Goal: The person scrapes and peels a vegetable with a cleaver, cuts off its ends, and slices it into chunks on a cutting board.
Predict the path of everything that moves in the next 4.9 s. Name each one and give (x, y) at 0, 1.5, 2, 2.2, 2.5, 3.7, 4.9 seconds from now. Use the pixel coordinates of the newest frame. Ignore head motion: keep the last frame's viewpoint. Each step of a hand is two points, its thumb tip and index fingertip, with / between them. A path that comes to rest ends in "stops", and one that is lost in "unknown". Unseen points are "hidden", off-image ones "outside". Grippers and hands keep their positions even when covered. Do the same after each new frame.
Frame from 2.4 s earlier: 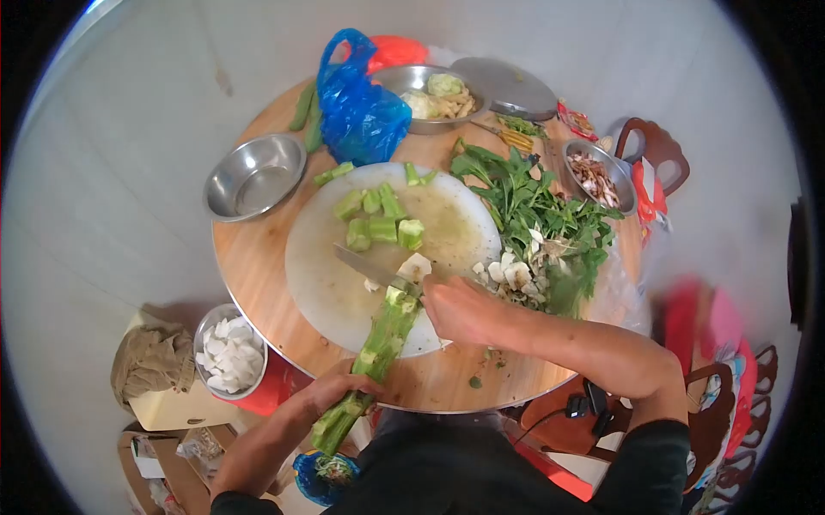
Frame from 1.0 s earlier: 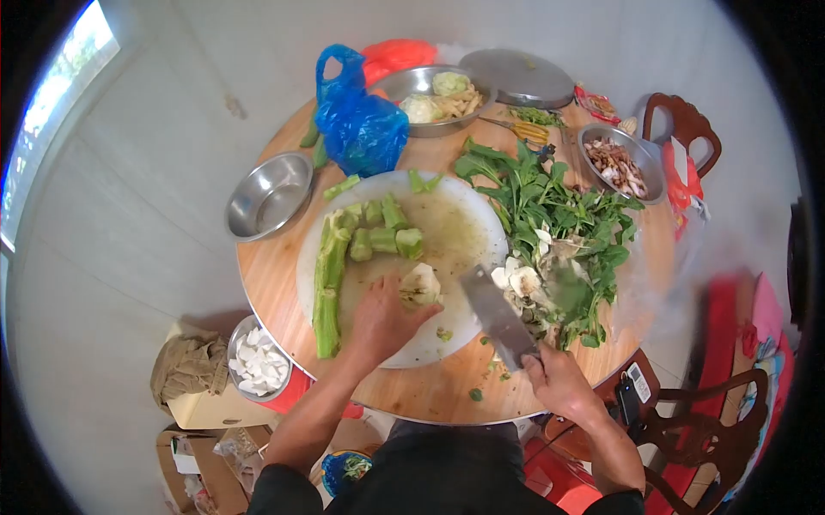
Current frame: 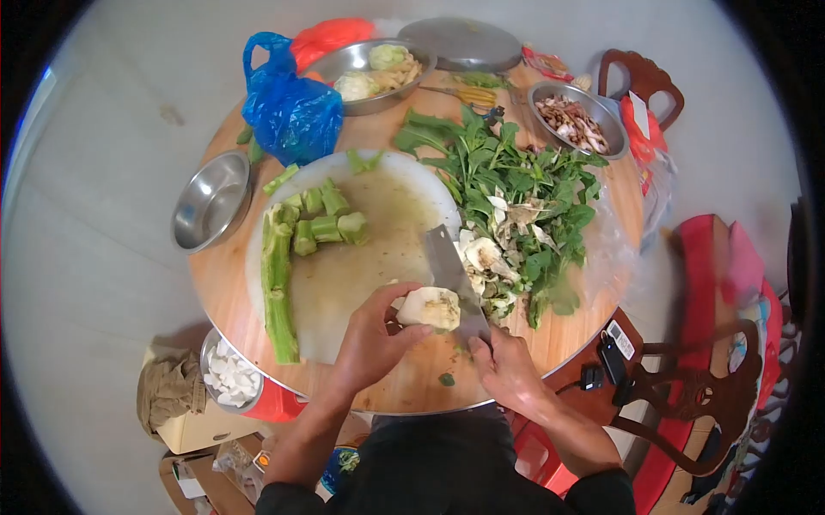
steel cleaver: (455, 283) (455, 265) (492, 315) (466, 286) (448, 292) (470, 255) (428, 280)
pale stalk-end chunk: (429, 308) (438, 293) (440, 292) (442, 294) (436, 297) (419, 295) (425, 298)
left hand: (430, 329)/(417, 290) (443, 323)/(427, 282) (444, 322)/(425, 283) (441, 321)/(424, 285) (438, 323)/(421, 288) (415, 314)/(397, 285) (429, 316)/(412, 286)
right hand: (474, 340)/(479, 338) (487, 337)/(498, 320) (535, 379)/(545, 373) (503, 354)/(514, 349) (484, 351)/(494, 338) (496, 309)/(503, 315) (460, 334)/(474, 335)

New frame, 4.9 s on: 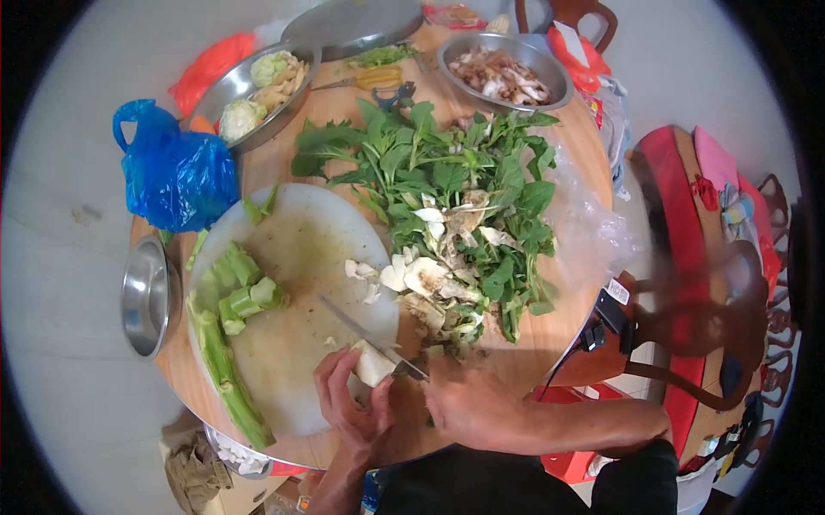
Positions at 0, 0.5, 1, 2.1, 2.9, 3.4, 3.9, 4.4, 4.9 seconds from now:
steel cleaver: (371, 339) (367, 341) (345, 335) (449, 277) (408, 314) (403, 321) (359, 439) (353, 442) (405, 354)
pale stalk-end chunk: (373, 364) (370, 362) (363, 358) (312, 377) (339, 382) (374, 406) (387, 383) (383, 387) (373, 422)
left hand: (386, 376)/(354, 355) (378, 375)/(352, 357) (370, 370)/(338, 353) (287, 386)/(303, 354) (293, 390)/(327, 350) (335, 417)/(378, 370) (365, 418)/(379, 380) (382, 432)/(378, 398) (370, 454)/(366, 394)
right hand: (425, 392)/(442, 385) (440, 394)/(438, 382) (408, 383)/(417, 374) (482, 343)/(482, 342) (456, 374)/(467, 369) (448, 390)/(451, 381) (440, 438)/(424, 434) (435, 439)/(418, 426) (481, 407)/(468, 389)

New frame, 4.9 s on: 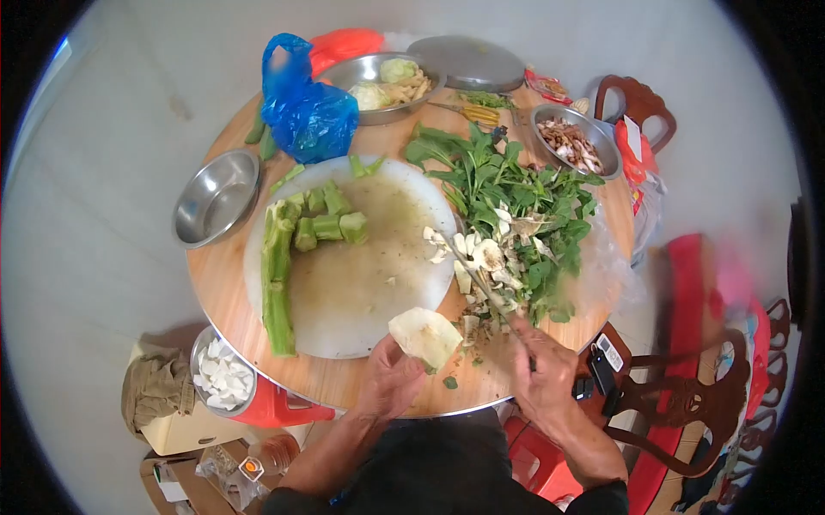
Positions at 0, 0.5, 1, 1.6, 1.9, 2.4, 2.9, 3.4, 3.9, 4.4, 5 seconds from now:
steel cleaver: (477, 279) (499, 273) (464, 287) (395, 366) (403, 370) (437, 353) (443, 334) (431, 332) (496, 276) (477, 298) (425, 415)
pale stalk-end chunk: (425, 336) (421, 330) (406, 333) (437, 332) (440, 331) (438, 320) (401, 356) (406, 355) (409, 311) (429, 333) (434, 343)
left hand: (417, 359)/(423, 317) (399, 326)/(419, 305) (412, 337)/(406, 311) (434, 366)/(419, 329) (442, 371)/(425, 332) (438, 347)/(418, 328) (429, 334)/(405, 310) (433, 338)/(415, 319) (394, 315)/(414, 294) (413, 333)/(432, 312) (435, 362)/(439, 331)
right hand: (517, 342)/(516, 316) (505, 333)/(504, 342) (488, 350)/(488, 341) (474, 377)/(466, 352) (483, 378)/(476, 353) (499, 368)/(498, 346) (508, 365)/(505, 333) (495, 354)/(493, 331) (532, 344)/(527, 316) (521, 350)/(513, 313) (518, 386)/(493, 361)

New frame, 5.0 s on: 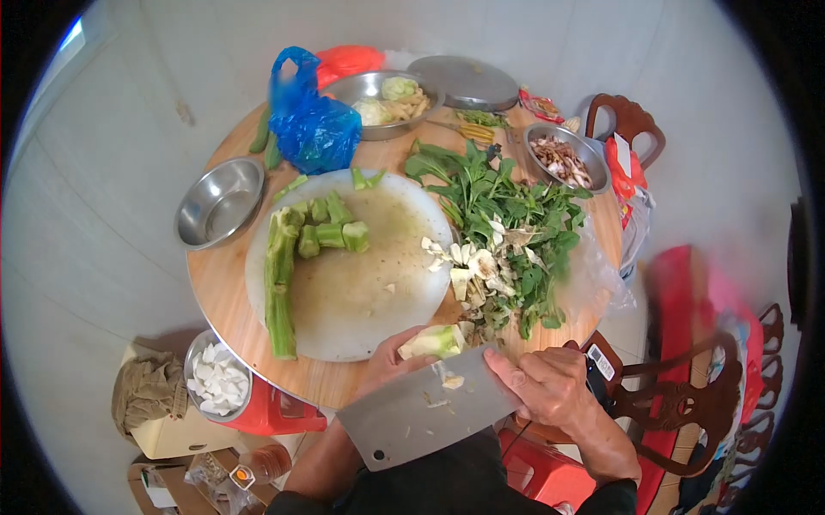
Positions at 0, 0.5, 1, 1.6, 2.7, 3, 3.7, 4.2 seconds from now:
steel cleaver: (428, 407) (502, 312) (525, 287) (427, 378) (460, 307) (389, 306) (424, 287) (437, 299)
pale stalk-end chunk: (433, 342) (440, 360) (448, 344) (450, 331) (335, 239) (338, 178) (379, 210) (379, 210)
left hand: (435, 360)/(438, 332) (430, 359)/(445, 339) (417, 351)/(447, 324) (397, 360)/(424, 344) (361, 257)/(337, 232) (357, 197)/(329, 175) (332, 194)/(313, 178) (288, 278)/(265, 265)
right hand: (515, 379)/(492, 353) (552, 339)/(548, 312) (530, 345)/(528, 359) (508, 380)/(499, 346) (482, 354)/(479, 356) (422, 348)/(424, 353) (457, 322)/(456, 330) (468, 338)/(465, 344)

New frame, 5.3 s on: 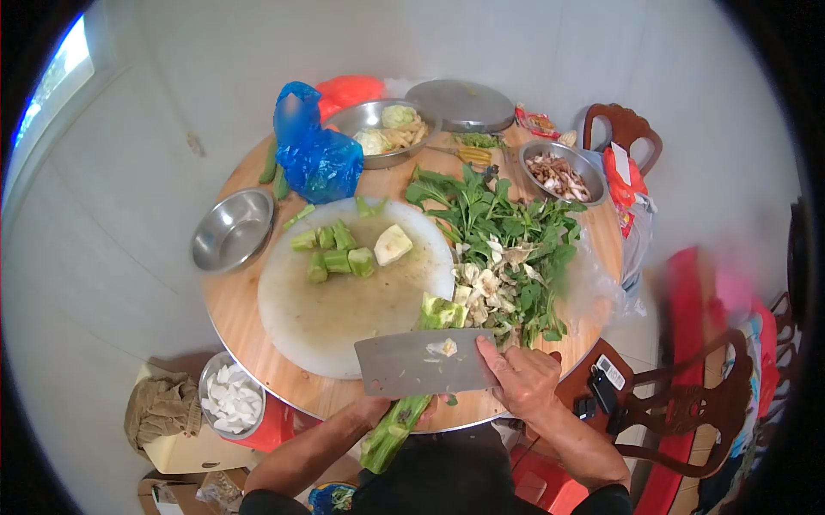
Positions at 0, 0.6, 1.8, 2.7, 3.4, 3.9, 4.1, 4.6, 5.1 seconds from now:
steel cleaver: (425, 362) (498, 275) (388, 306) (373, 298) (381, 307) (360, 319) (350, 318) (355, 319) (340, 321)
long thick green vegetable stalk: (407, 402) (397, 378) (362, 342) (360, 354) (364, 365) (374, 377) (372, 381) stops
left hand: (416, 371)/(445, 386) (392, 362)/(424, 366) (372, 366)/(345, 341) (375, 369)/(349, 350) (378, 379)/(348, 360) (397, 392)/(360, 384) (398, 409)/(360, 396) (383, 411)/(377, 399) (387, 428)/(349, 413)
right hand: (494, 367)/(483, 340) (509, 333)/(507, 341) (436, 360)/(447, 353) (424, 334)/(433, 326) (428, 345)/(439, 337) (422, 340)/(426, 336) (410, 345)/(411, 334) (401, 338)/(416, 328) (393, 342)/(405, 329)

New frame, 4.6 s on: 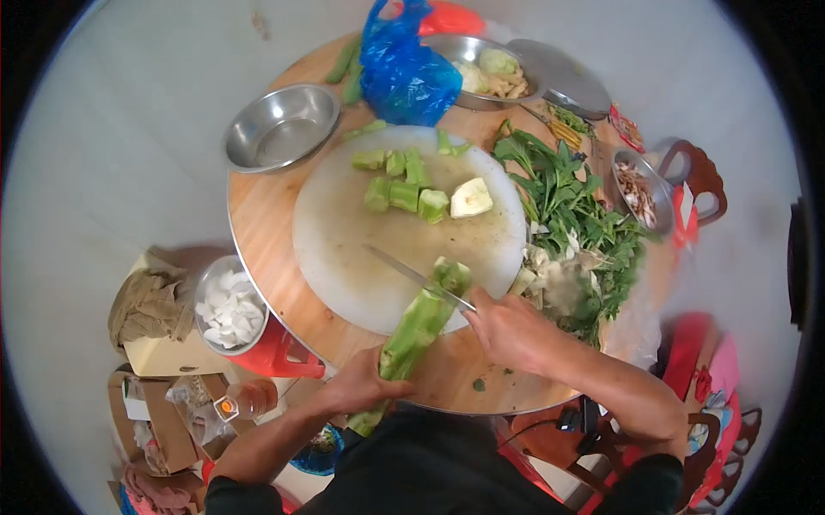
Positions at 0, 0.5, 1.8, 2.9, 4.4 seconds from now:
steel cleaver: (418, 277) (414, 284) (427, 282) (412, 272) (406, 261)
long thick green vegetable stalk: (406, 345) (405, 345) (411, 353) (408, 348) (392, 324)
left hand: (416, 387)/(409, 368) (411, 404)/(371, 374) (395, 386)/(376, 367) (392, 383)/(375, 355) (392, 381)/(371, 359)
right hand: (467, 316)/(483, 308) (468, 327)/(482, 313) (474, 326)/(493, 315) (482, 314)/(488, 297) (468, 301)/(470, 286)

